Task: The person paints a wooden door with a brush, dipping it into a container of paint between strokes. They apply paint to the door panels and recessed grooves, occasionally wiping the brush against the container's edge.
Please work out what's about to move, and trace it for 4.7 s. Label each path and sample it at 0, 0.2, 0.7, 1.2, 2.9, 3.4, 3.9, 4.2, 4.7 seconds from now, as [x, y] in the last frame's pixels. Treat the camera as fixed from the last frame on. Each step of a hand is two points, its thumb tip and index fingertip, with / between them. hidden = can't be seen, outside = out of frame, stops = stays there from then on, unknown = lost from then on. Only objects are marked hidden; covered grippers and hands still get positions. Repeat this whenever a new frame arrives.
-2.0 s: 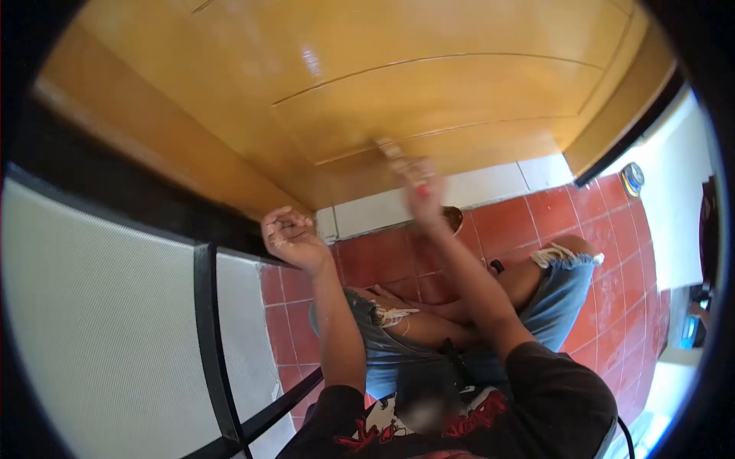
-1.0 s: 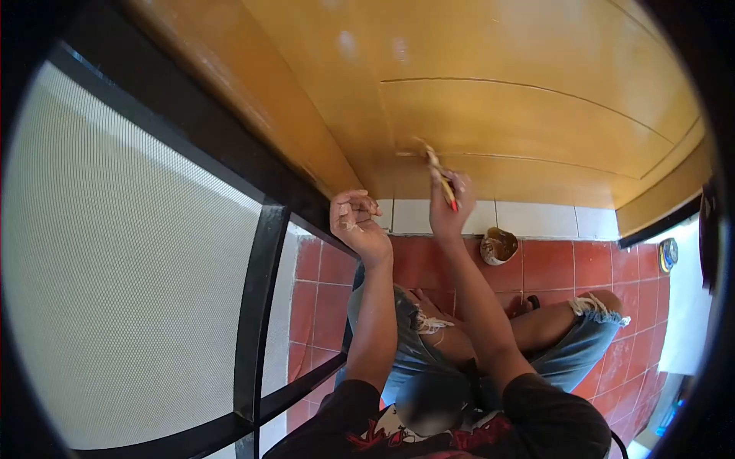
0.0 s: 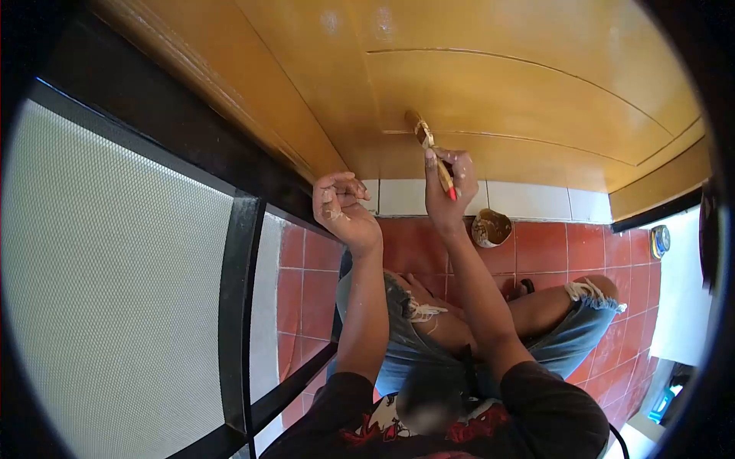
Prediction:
wooden paintbrush with red tip: [434, 156] [409, 135] [408, 114] [406, 113] [634, 180] hidden hidden hidden [580, 209]
left hand: [319, 191]/[345, 176] [323, 193]/[349, 178] [324, 192]/[349, 176] [324, 189]/[348, 177] [344, 170]/[359, 153] unknown
right hand: [424, 154]/[432, 151] [409, 149]/[417, 144] [407, 123]/[419, 123] [406, 127]/[417, 127] [630, 182]/[634, 183] unknown

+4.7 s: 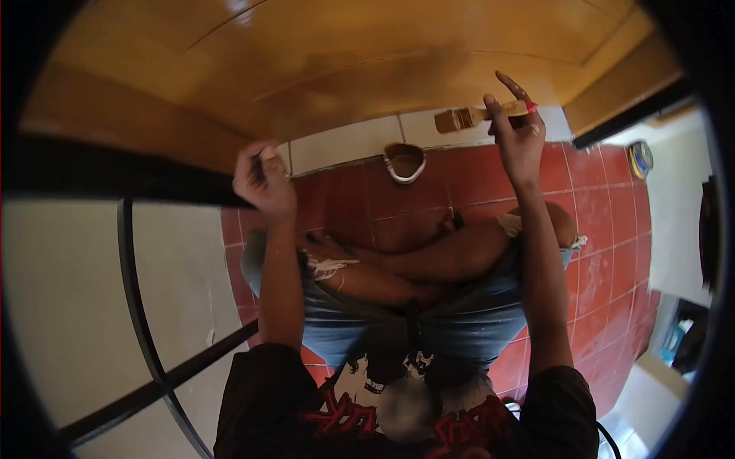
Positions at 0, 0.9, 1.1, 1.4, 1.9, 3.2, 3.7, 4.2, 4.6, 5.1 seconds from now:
wooden paintbrush with red tip: [483, 115] [399, 154] [400, 150] [400, 156] [416, 158] [407, 153] [411, 157] [422, 151] [408, 149] [404, 154]
left hand: [267, 147]/[269, 147] [320, 134]/[318, 139] [313, 132]/[311, 137] [306, 133]/[303, 138] [297, 139]/[299, 136] [349, 183]/[346, 154] [352, 184]/[349, 157] [354, 186]/[353, 166] [354, 181]/[351, 157] [349, 184]/[345, 160]
right hand: [488, 101]/[487, 97] [399, 165]/[402, 157] [395, 166]/[403, 154] [398, 173]/[405, 161] [413, 166]/[416, 155] [410, 160]/[418, 143] [416, 162]/[417, 149] [416, 150]/[427, 149] [406, 150]/[415, 147] [408, 161]/[409, 150]

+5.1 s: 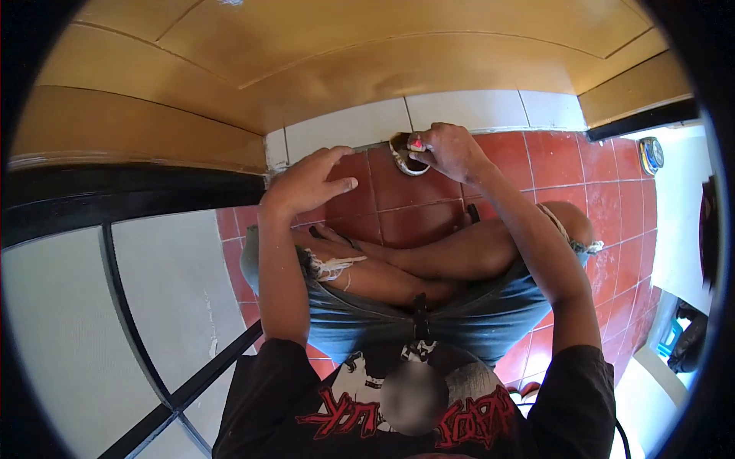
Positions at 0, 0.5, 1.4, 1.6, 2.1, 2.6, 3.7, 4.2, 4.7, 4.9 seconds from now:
wooden paintbrush with red tip: [413, 146] [415, 148] [418, 154] [423, 155] [426, 150] [434, 154] [430, 141] [428, 142] [432, 143] [434, 144]
left hand: [354, 184]/[349, 155] [356, 187]/[350, 158] [357, 189]/[352, 158] [357, 188]/[352, 158] [354, 184]/[349, 154] [354, 182]/[348, 154] [341, 178]/[332, 151] [342, 178]/[336, 151] stops
right hand: [418, 154]/[419, 142] [421, 152]/[427, 145] [426, 158]/[423, 142] [430, 165]/[429, 149] [419, 161]/[434, 148] [428, 153]/[442, 144] [429, 125]/[440, 127] [418, 129]/[434, 129] [424, 125]/[442, 129] [427, 126]/[444, 130]

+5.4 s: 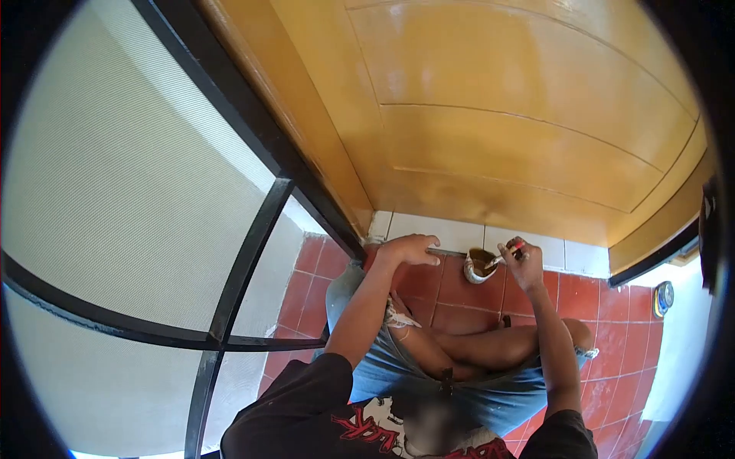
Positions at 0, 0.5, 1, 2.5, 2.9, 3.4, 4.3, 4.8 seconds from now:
wooden paintbrush with red tip: [503, 256] [506, 252] [506, 247] [408, 179] [427, 187] [397, 179] [411, 190] [439, 185]
left hand: [438, 264]/[437, 244] [441, 269]/[440, 254] [443, 264]/[442, 249] [410, 246]/[405, 240] [411, 246]/[406, 232] [414, 247]/[411, 233] [425, 261]/[425, 242] [425, 258]/[421, 243]
right hand: [504, 247]/[510, 252] [517, 240]/[516, 240] [507, 247]/[510, 246] [410, 187]/[416, 186] [425, 197]/[430, 196] [409, 185]/[414, 186] [409, 191]/[416, 191] [439, 188]/[444, 189]

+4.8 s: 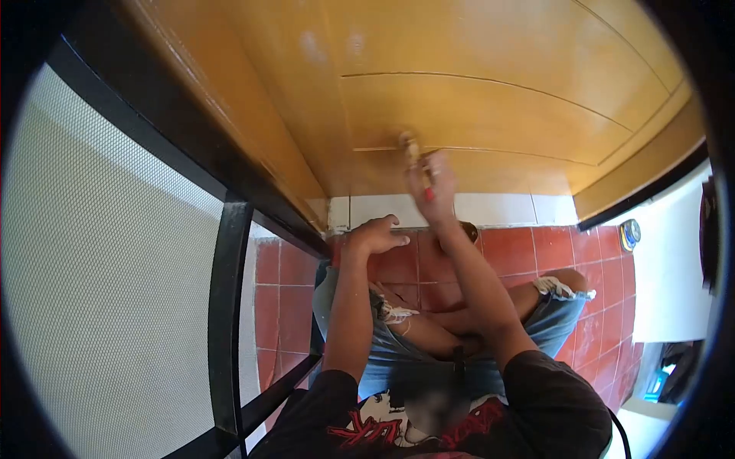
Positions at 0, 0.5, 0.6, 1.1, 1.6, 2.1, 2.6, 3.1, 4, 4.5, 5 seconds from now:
wooden paintbrush with red tip: [418, 164] [408, 160] [365, 170] [446, 162] [569, 180] [489, 155] [588, 156] [543, 163] [510, 207] [482, 224] [463, 229]
left hand: [407, 243]/[395, 226] [405, 248]/[397, 232] [409, 249]/[403, 234] [420, 247]/[405, 233] [416, 240]/[402, 226] [411, 239]/[400, 224] [419, 239]/[409, 222] [414, 242]/[401, 224] [401, 238]/[387, 219] stops
right hand: [418, 168]/[425, 168] [404, 171]/[410, 167] [380, 177]/[384, 173] [445, 165]/[453, 162] [562, 177]/[562, 177] [488, 165]/[495, 162] [585, 160]/[590, 161] [541, 176]/[540, 171] [516, 207]/[519, 201] [487, 220]/[488, 219] [465, 234]/[469, 231]

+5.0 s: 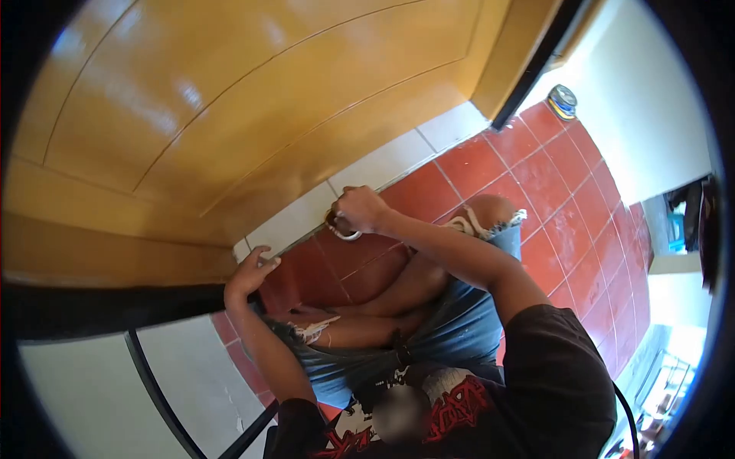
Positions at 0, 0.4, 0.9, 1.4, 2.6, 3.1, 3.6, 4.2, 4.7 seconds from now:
wooden paintbrush with red tip: [338, 217] [343, 213] [348, 209] [348, 209] [337, 208] [345, 208] [348, 204] [358, 202] [360, 201]
left hand: [279, 260]/[269, 251] [295, 266]/[293, 269] [307, 267]/[305, 272] [309, 267]/[306, 266] [302, 261]/[293, 249] [307, 264]/[296, 249] [308, 265]/[297, 249] stops
right hand: [342, 221]/[346, 215] [347, 223]/[350, 213] [351, 217]/[352, 211] [349, 214]/[349, 207] [329, 206]/[340, 203] [337, 199]/[351, 199] [351, 199]/[352, 194] [361, 187]/[371, 192] [363, 184]/[374, 186]

